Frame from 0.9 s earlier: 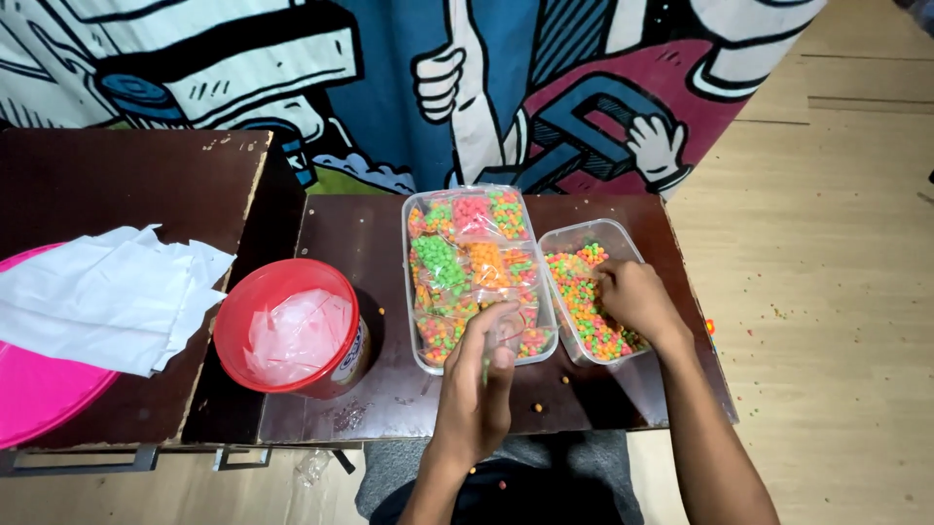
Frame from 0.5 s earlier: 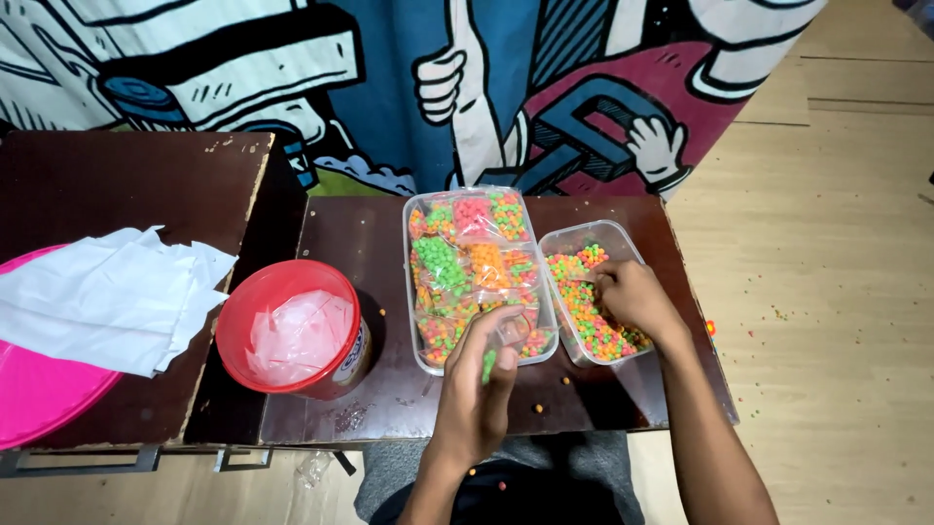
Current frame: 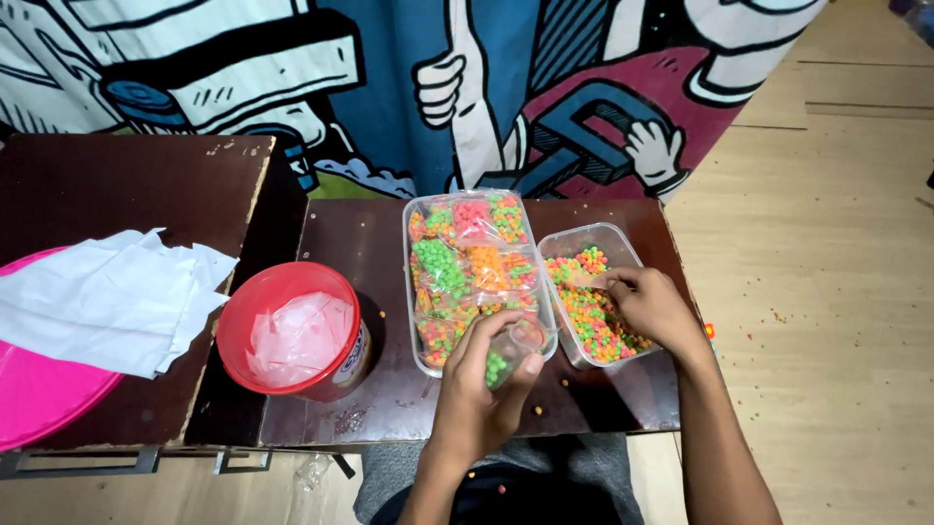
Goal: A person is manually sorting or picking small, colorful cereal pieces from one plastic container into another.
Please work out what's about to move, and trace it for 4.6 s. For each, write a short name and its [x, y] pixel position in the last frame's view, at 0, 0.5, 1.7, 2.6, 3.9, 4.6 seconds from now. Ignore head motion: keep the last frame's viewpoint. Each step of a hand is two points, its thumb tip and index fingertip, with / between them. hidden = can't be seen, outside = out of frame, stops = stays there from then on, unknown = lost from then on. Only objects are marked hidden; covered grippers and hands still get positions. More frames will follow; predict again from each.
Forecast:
small clear plastic bag with green cereal: [509, 353] [544, 349] [544, 349] [544, 351] [544, 350] [556, 348]
small translucent plastic spoon: [587, 280] [593, 338] [618, 288] [612, 323] [615, 320] [593, 336]
left hand: [532, 356]/[525, 317] [569, 364]/[547, 318] [563, 365]/[548, 322] [563, 368]/[547, 327] [562, 370]/[546, 327] [575, 358]/[559, 324]
right hand: [614, 284]/[593, 290] [629, 324]/[611, 334] [657, 306]/[632, 287] [644, 311]/[623, 327] [655, 312]/[633, 318] [629, 346]/[599, 331]

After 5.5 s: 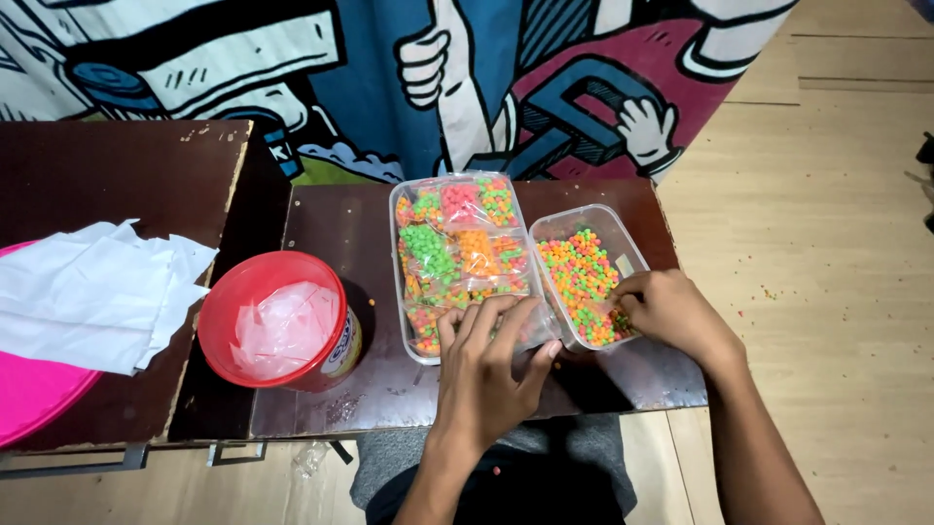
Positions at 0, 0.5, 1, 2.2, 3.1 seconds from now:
right hand: [631, 298]/[612, 308] [640, 293]/[621, 306] [657, 294]/[632, 299] [627, 304]/[628, 317] [602, 279]/[613, 282]

